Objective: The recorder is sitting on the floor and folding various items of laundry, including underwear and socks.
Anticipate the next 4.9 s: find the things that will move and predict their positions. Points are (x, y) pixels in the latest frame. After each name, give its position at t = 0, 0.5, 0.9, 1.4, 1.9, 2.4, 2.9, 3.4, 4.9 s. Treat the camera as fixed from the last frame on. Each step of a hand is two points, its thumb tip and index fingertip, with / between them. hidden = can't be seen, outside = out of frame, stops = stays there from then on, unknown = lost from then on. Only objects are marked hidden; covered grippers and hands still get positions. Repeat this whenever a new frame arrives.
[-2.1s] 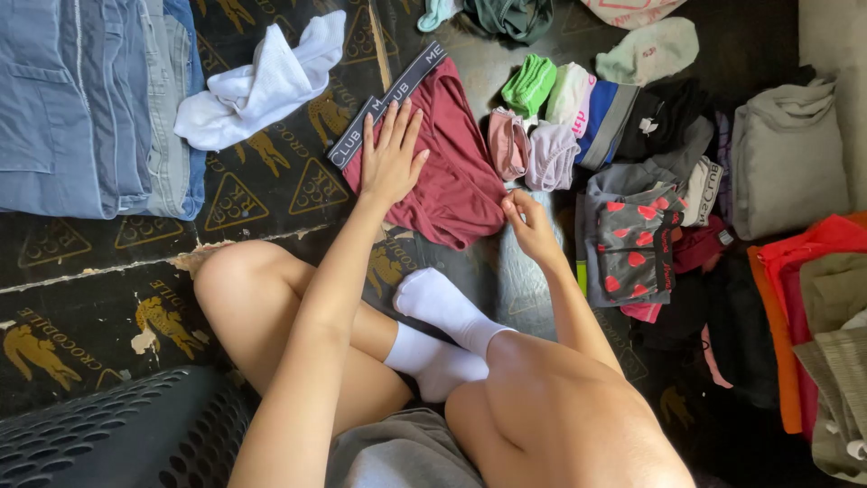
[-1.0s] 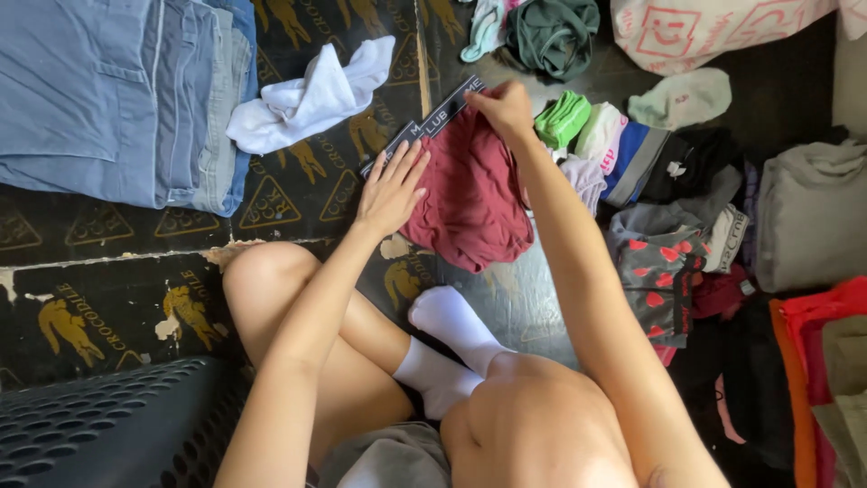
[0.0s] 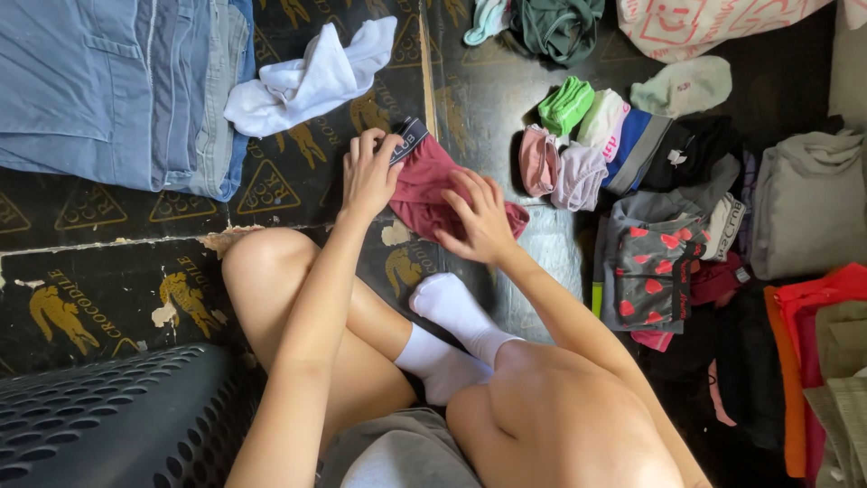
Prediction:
maroon briefs with grey waistband: (436, 190) (440, 187) (421, 181) (417, 167) (415, 166) (410, 161) (412, 161) (410, 152) (418, 174)
left hand: (400, 164)/(400, 141) (427, 178)/(428, 151) (439, 253)/(462, 202) (434, 221)/(447, 198) (415, 227)/(427, 204) (432, 199)/(434, 195) (435, 211)/(438, 192) (430, 210)/(425, 178) (421, 194)/(410, 173)
right hand: (438, 225)/(445, 189) (498, 229)/(510, 223) (473, 279)/(467, 255) (457, 212)/(451, 201) (445, 223)/(444, 211) (448, 223)/(446, 213) (443, 210)/(456, 194) (435, 201)/(429, 180) (431, 171)/(429, 167)

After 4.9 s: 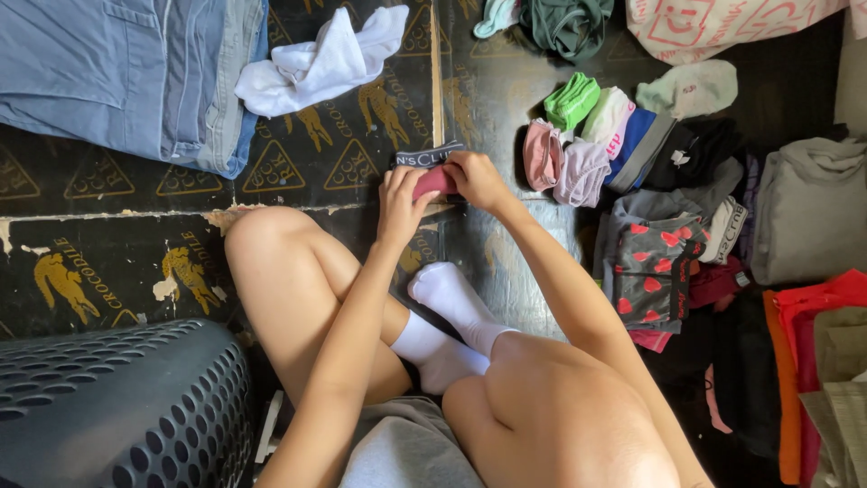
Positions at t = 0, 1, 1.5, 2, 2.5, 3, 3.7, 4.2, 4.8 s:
maroon briefs with grey waistband: (432, 172) (427, 190) (453, 204) (456, 237) (450, 255) (463, 252) (464, 251) (474, 211) (482, 222)
left hand: (434, 192)/(425, 170) (425, 217)/(402, 173) (417, 229)/(423, 179) (420, 242)/(449, 210) (425, 247)/(435, 233) (431, 246)/(431, 228) (451, 253)/(456, 250) (458, 241)/(453, 226) (443, 256)/(435, 254)
right hand: (445, 169)/(443, 166) (444, 210)/(433, 177) (468, 206)/(458, 197) (470, 245)/(470, 232) (464, 250)/(474, 255) (483, 271)/(468, 234) (472, 253)/(444, 220) (473, 220)/(485, 189) (485, 227)/(507, 202)

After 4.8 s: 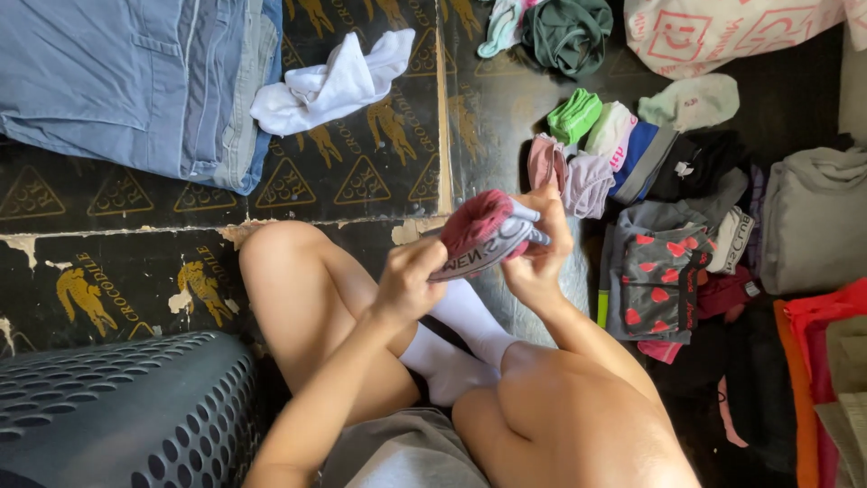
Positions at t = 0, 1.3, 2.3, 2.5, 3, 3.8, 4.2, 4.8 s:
maroon briefs with grey waistband: (485, 233) (454, 202) (484, 239) (484, 246) (460, 223) (500, 137) (538, 130) (556, 179)
dark green underwear: (568, 35) (568, 35) (568, 35) (568, 35) (568, 35) (574, 21) outside (621, 188)
left hand: (446, 266)/(439, 264) (443, 190)/(416, 176) (456, 193)/(462, 212) (457, 193)/(467, 224) (438, 177)/(441, 193) (451, 182)/(460, 154) (517, 182)/(536, 148) (529, 118)/(538, 67)
right hand: (488, 238)/(510, 214) (484, 205)/(490, 198) (514, 202)/(511, 222) (512, 202)/(507, 225) (475, 201)/(475, 205) (559, 55)/(564, 35) outside (663, 105)/(636, 74)

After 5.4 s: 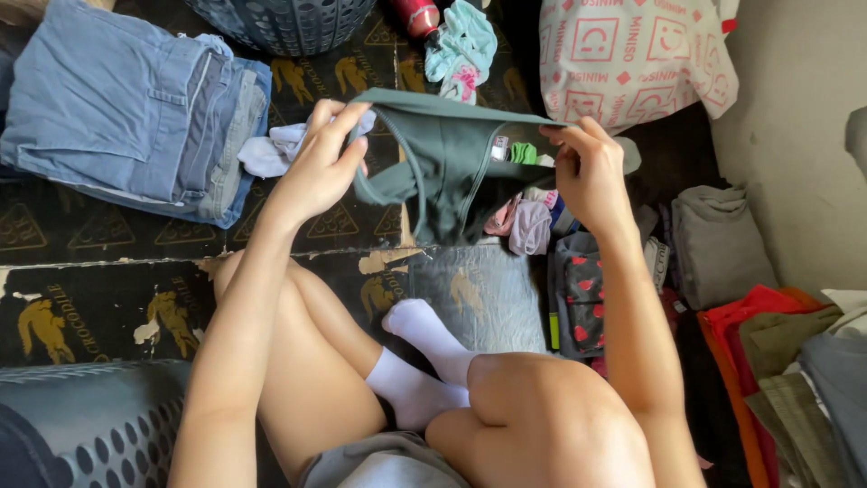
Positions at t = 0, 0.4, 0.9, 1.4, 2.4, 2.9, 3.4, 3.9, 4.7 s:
dark green underwear: (450, 160) (437, 239) (458, 233) (532, 252) (485, 193) (410, 231) (405, 223) (417, 224) (435, 228)
left hand: (364, 142)/(372, 110) (334, 249)/(350, 201) (394, 251)/(384, 237) (470, 329)/(463, 316) (377, 189)/(367, 175) (352, 236)/(344, 211) (366, 256)/(364, 226) (346, 245)/(344, 233) (408, 212)/(417, 197)
right hand: (569, 154)/(543, 130) (523, 247)/(502, 242) (545, 220)/(539, 216) (601, 205)/(605, 194) (611, 181)/(633, 178) (457, 176)/(464, 150) (398, 282)/(403, 244) (388, 277)/(388, 239) (454, 209)/(471, 188)

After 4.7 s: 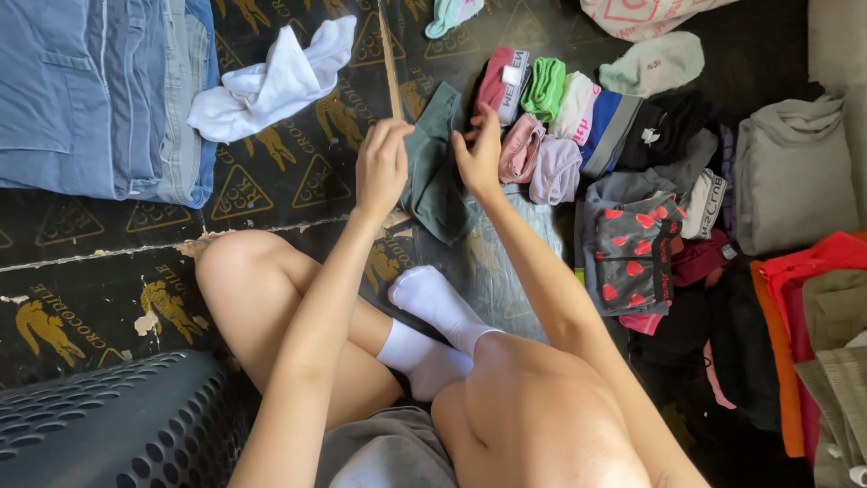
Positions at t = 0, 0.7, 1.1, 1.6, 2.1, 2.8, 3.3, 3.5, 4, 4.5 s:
dark green underwear: (436, 165) (429, 184) (431, 187) (432, 199) (434, 200) (420, 198) (418, 189) (417, 190) (415, 187) (413, 179)
left hand: (402, 145)/(411, 125) (400, 177)/(403, 149) (360, 170)/(367, 148) (390, 191)/(402, 174) (402, 193)/(405, 178) stops
right hand: (461, 131)/(482, 102) (424, 134)/(435, 125) (393, 210)/(385, 193) (470, 226)/(488, 219) (461, 236)/(474, 229) (453, 264)/(440, 257) (431, 214)/(437, 211) (428, 243)/(428, 222) (440, 219)/(426, 206) (420, 220)/(411, 200)

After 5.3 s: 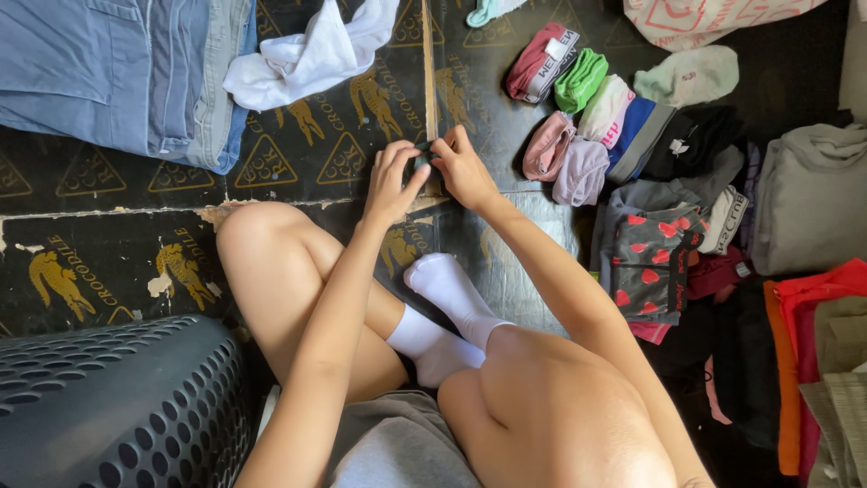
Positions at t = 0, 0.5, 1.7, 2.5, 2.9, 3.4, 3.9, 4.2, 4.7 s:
dark green underwear: (424, 163) (427, 163) (444, 211) (454, 216) (442, 227) (446, 248) (448, 266) (456, 250) (475, 201)
left hand: (422, 167)/(417, 151) (426, 181)/(419, 152) (443, 225)/(434, 195) (439, 218)/(430, 215) (429, 202)/(426, 213) (429, 220)/(439, 217) (429, 267)/(432, 247) (439, 261)/(443, 246) (454, 232)/(449, 225)
right hand: (436, 164)/(434, 150) (436, 168)/(432, 145) (458, 206)/(460, 212) (462, 217)/(465, 226) (471, 219)/(470, 219) (465, 242)/(465, 219) (459, 274)/(453, 247) (461, 243)/(461, 222) (493, 205)/(504, 183)

